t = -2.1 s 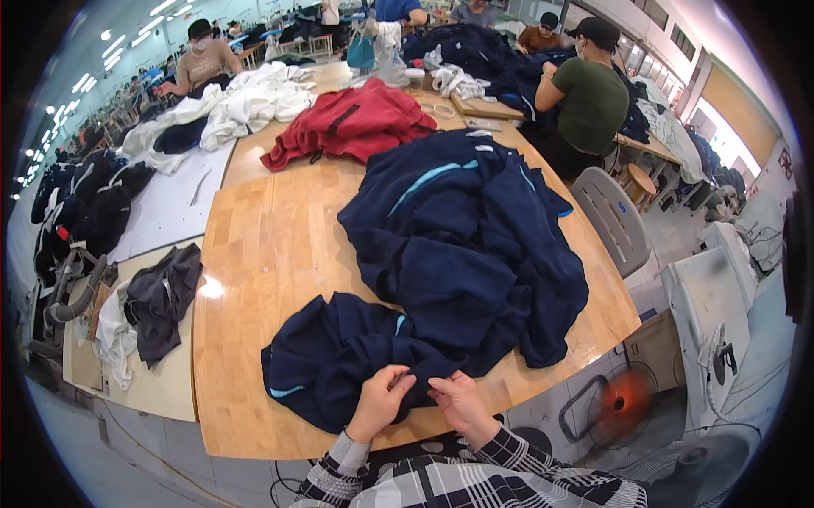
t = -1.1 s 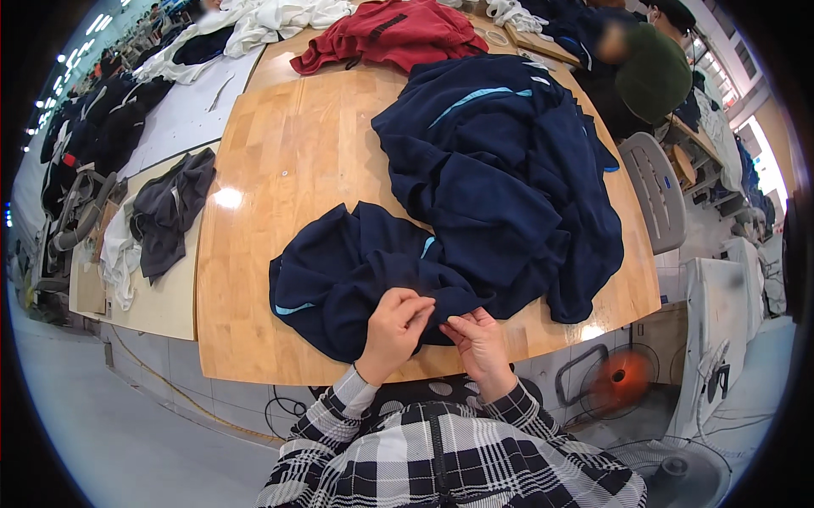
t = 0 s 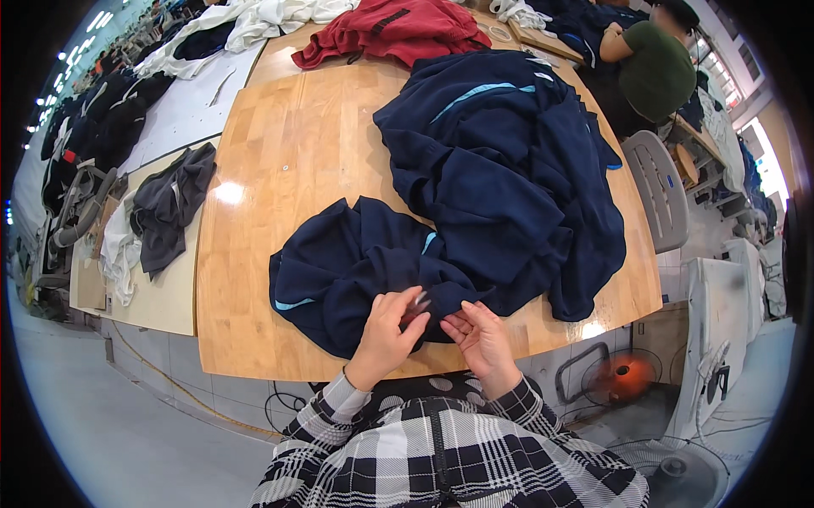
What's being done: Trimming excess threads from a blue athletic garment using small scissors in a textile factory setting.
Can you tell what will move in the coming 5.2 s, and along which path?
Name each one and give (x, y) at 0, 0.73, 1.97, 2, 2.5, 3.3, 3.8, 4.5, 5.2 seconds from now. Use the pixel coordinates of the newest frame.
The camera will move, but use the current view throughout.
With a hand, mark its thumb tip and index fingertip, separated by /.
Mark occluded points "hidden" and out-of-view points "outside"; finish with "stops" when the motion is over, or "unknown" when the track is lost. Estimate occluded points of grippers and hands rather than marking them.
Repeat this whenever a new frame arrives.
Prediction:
small red-handled thread scissors: (417, 302) (431, 317) (417, 299) (416, 299) hidden hidden (421, 301) (449, 317) (426, 311)
left hand: (424, 315)/(419, 290) (435, 327)/(427, 303) (432, 307)/(437, 299) (430, 307)/(434, 299) (429, 307)/(429, 299) (442, 321)/(443, 304) (446, 315)/(443, 300) (441, 314)/(440, 310) (433, 328)/(428, 293)
right hand: (467, 303)/(462, 299) (467, 304)/(460, 299) (474, 304)/(467, 298) (478, 304)/(471, 299) (486, 304)/(479, 302) (442, 341)/(449, 292) (443, 322)/(451, 305) (444, 330)/(452, 314) (448, 326)/(452, 311)

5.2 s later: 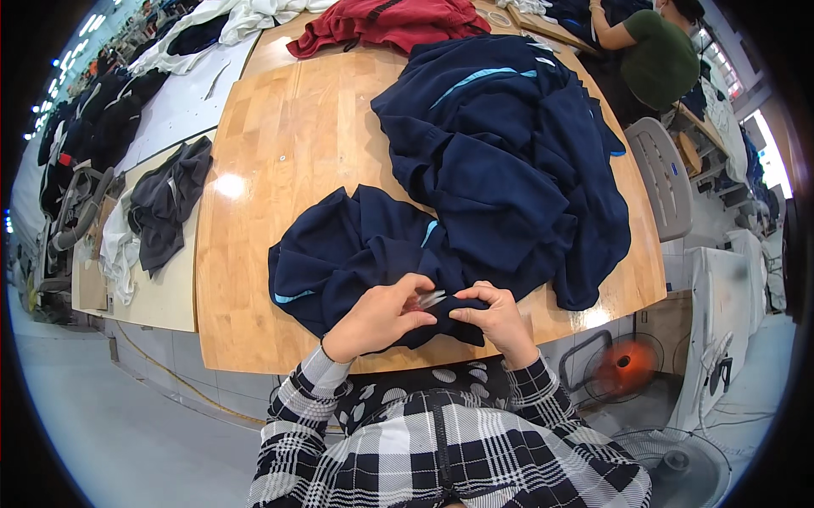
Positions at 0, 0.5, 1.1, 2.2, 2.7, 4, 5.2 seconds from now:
small red-handled thread scissors: (427, 301) (432, 307) (425, 294) (434, 304) (438, 303) (418, 285) (442, 286)
left hand: (435, 319)/(429, 283) (437, 323)/(426, 297) (441, 303)/(435, 285) (441, 317)/(432, 289) (443, 315)/(435, 288) (439, 302)/(443, 291) (454, 294)/(448, 283)
right hand: (450, 316)/(454, 301) (448, 320)/(453, 300) (452, 314)/(460, 298) (451, 311)/(456, 297) (453, 312)/(458, 296) (538, 279)/(513, 305) (466, 297)/(471, 279)

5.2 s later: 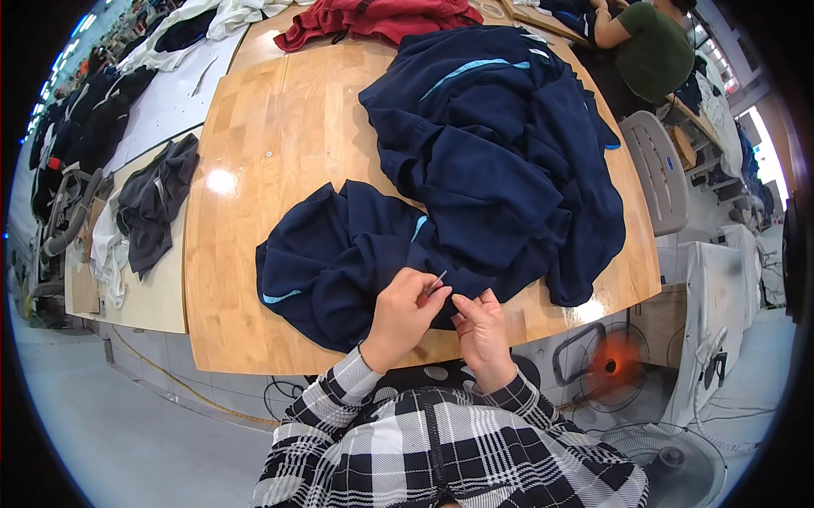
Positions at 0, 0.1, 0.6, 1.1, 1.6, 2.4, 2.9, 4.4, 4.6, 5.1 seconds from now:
small red-handled thread scissors: (432, 284) (428, 277) (426, 277) (449, 294) (430, 302) (426, 292) (423, 275) (428, 296) (430, 295) (426, 278)
left hand: (445, 293)/(438, 282) (443, 290)/(436, 281) (439, 287)/(438, 280) (442, 288)/(439, 281) (441, 293)/(441, 287) (433, 304)/(421, 282) (435, 290)/(435, 286) (431, 308)/(422, 286) (431, 305)/(423, 284) (440, 286)/(430, 273)

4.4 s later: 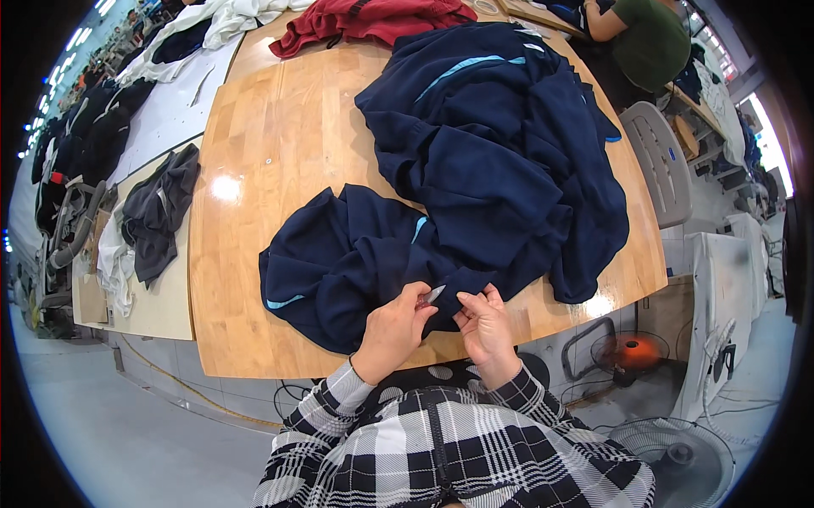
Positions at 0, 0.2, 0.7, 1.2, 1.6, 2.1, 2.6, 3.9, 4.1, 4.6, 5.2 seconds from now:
navy athletic garment with light blue trim: (355, 263) (356, 263) (355, 264) (355, 264) (357, 263) (349, 262) (363, 279) (359, 247) stops
small red-handled thread scissors: (430, 297) (432, 296) (427, 279) (431, 279) (426, 305) (395, 317) (351, 232) (419, 307) (428, 315) (431, 296) (443, 294)
left hand: (433, 309)/(423, 288) (433, 306)/(424, 285) (441, 287)/(431, 274) (439, 283)/(435, 279) (438, 311)/(424, 283) (420, 331)/(402, 288) (361, 217)/(360, 200) (415, 288)/(410, 286) (433, 310)/(428, 299) (439, 311)/(421, 285) (449, 307)/(430, 293)
right hand: (463, 293)/(474, 274) (464, 293)/(474, 275) (474, 291)/(471, 278) (468, 293)/(475, 278) (469, 301)/(480, 279) (460, 300)/(446, 278) (439, 295)/(435, 303) (424, 286)/(432, 248) (433, 284)/(430, 269) (470, 272)/(464, 277) (475, 275)/(472, 279)

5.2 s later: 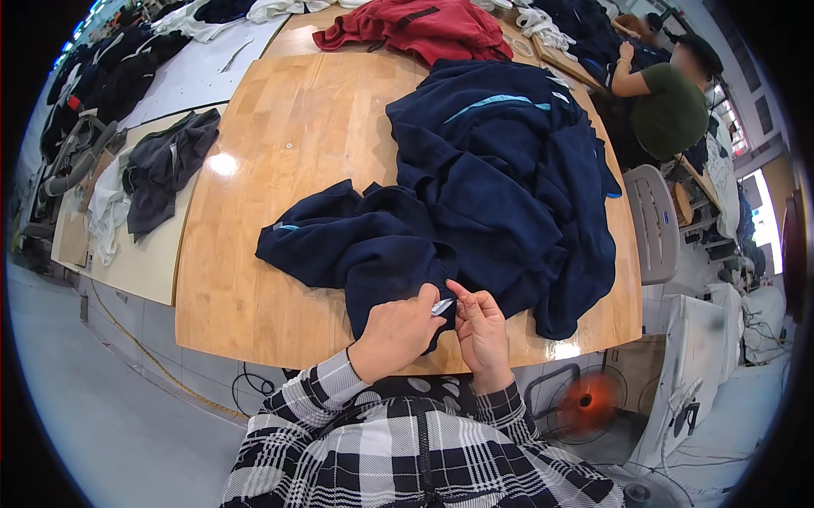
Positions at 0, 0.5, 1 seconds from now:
small red-handled thread scissors: (439, 307) (439, 311) (421, 286)
left hand: (442, 321)/(427, 304) (441, 323)/(429, 303) (428, 300)/(418, 280)
right hand: (470, 295)/(467, 299) (480, 291)/(475, 295) (482, 355)/(478, 340)

